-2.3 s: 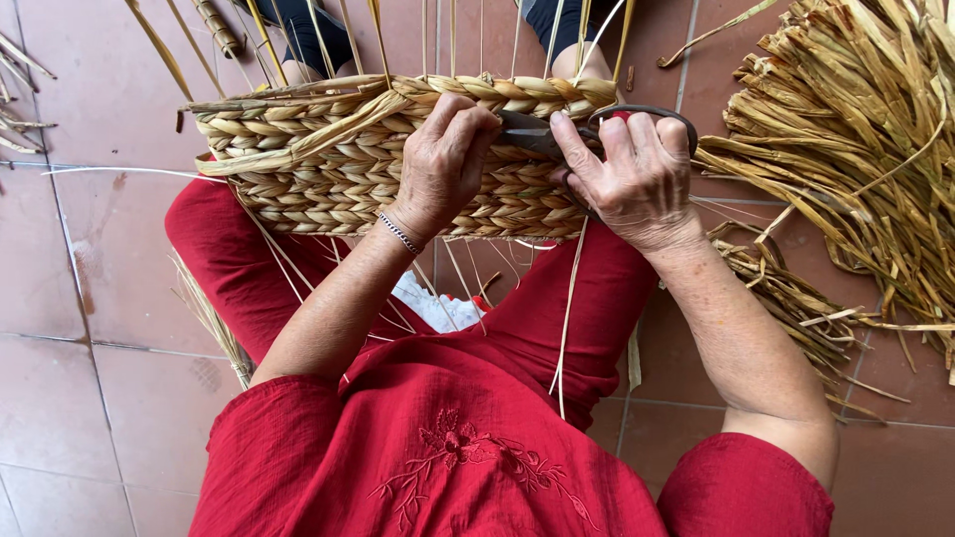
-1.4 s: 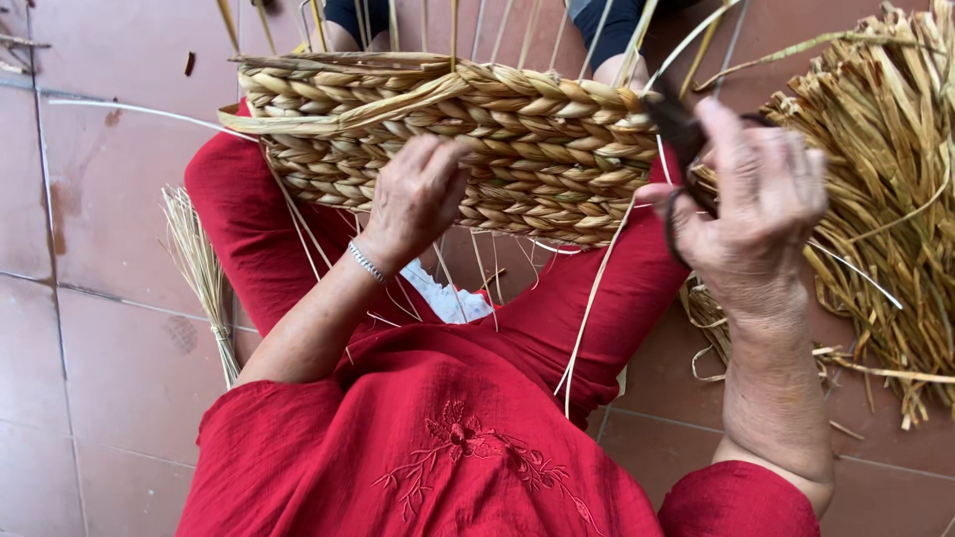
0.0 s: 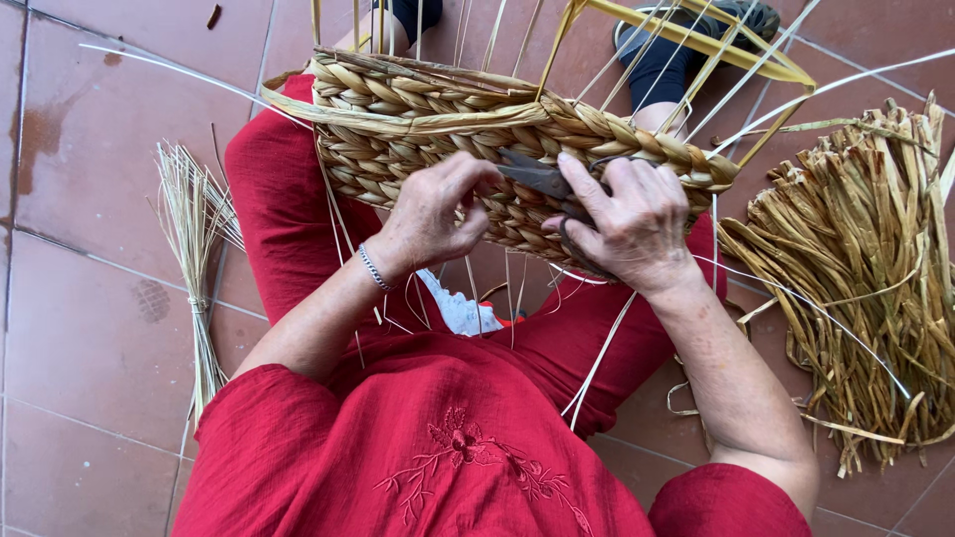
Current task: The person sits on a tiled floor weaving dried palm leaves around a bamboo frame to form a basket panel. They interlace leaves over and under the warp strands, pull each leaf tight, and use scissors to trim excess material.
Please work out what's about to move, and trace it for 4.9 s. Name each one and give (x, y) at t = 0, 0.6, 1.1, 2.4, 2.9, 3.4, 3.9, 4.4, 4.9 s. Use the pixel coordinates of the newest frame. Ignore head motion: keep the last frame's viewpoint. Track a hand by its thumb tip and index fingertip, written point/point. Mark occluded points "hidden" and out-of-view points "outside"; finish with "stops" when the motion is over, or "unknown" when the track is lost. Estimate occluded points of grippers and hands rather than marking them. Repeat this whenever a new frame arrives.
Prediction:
woven basket panel on bamboo frame: (500, 164) (524, 149) (550, 133) (548, 157) (505, 177) (448, 170) (428, 182) (418, 184) (491, 177)
dark metal scissors: (564, 198) (528, 159) (419, 180) (452, 92) (785, 291) (706, 372) (617, 372) (659, 386) (659, 386)
long dried palm leaf strip: hidden hidden hidden hidden hidden hidden hidden (731, 313) (860, 360)
left hand: (479, 187)/(489, 171) (306, 110)/(289, 72) (309, 53)/(292, 39) (369, 90)/(377, 89) (302, 115)/(324, 86) (222, 56)/(255, 45) (129, 43)/(141, 18) (118, 47)/(125, 20) (180, 89)/(177, 73)
right hand: (549, 217)/(568, 152) (575, 191)/(604, 123) (549, 206)/(557, 139) (579, 113)/(579, 95) (806, 293)/(782, 249) (676, 351)/(702, 344) (599, 320)/(596, 327) (703, 266)/(702, 261) (803, 377)/(827, 378)

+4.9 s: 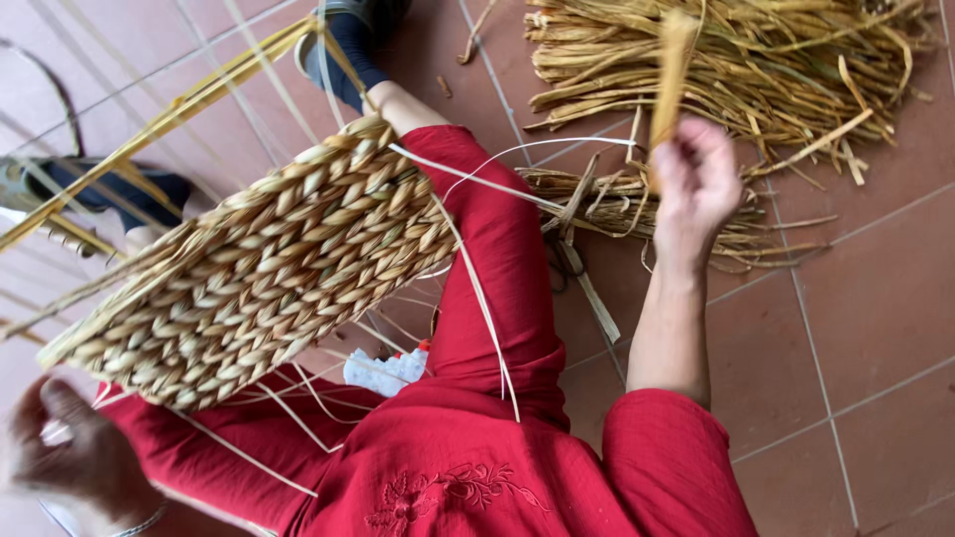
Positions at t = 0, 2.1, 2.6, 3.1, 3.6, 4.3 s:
woven basket panel on bamboo frame: (269, 268) (269, 268) (242, 237) (276, 230) stops
long dried palm leaf strip: (668, 97) (96, 451) (97, 411) (97, 373) (98, 339) (117, 322)
right hand: (651, 149)/(663, 133) (425, 329)/(436, 320) (385, 245)/(374, 216) (250, 187)/(219, 177) (266, 172)/(247, 166) (245, 164)/(212, 156)

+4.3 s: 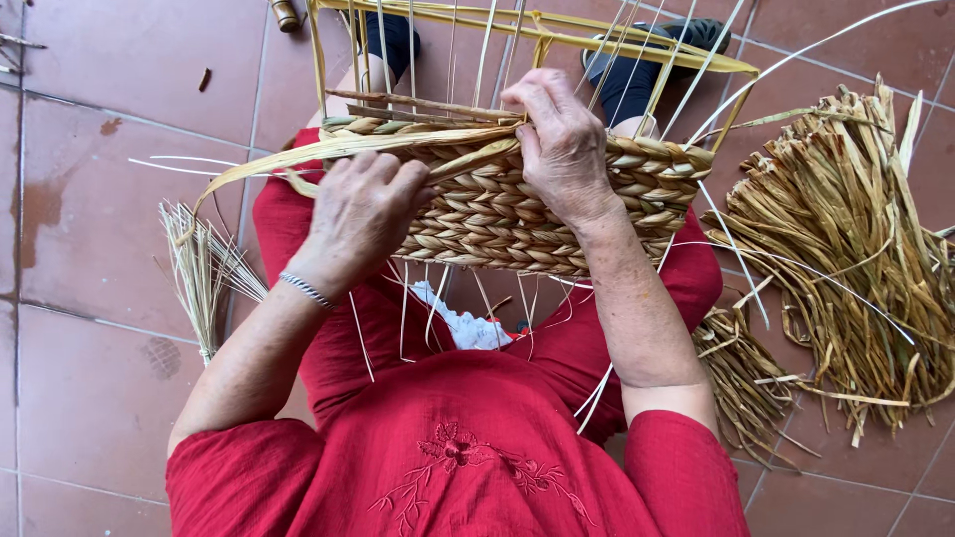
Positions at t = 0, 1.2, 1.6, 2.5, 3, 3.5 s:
long dried palm leaf strip: (321, 151) (290, 175) (308, 197) (322, 172) (305, 190) (306, 192)
left hand: (432, 190)/(413, 177) (434, 87)/(443, 102) (449, 147)/(444, 93) (159, 122)/(111, 98) (437, 199)/(440, 148) (478, 169)/(463, 117)
right hand: (521, 123)/(514, 102) (523, 112)/(518, 103) (504, 118)/(498, 115) (513, 98)/(537, 67) (519, 123)/(520, 95) (507, 111)/(537, 90)

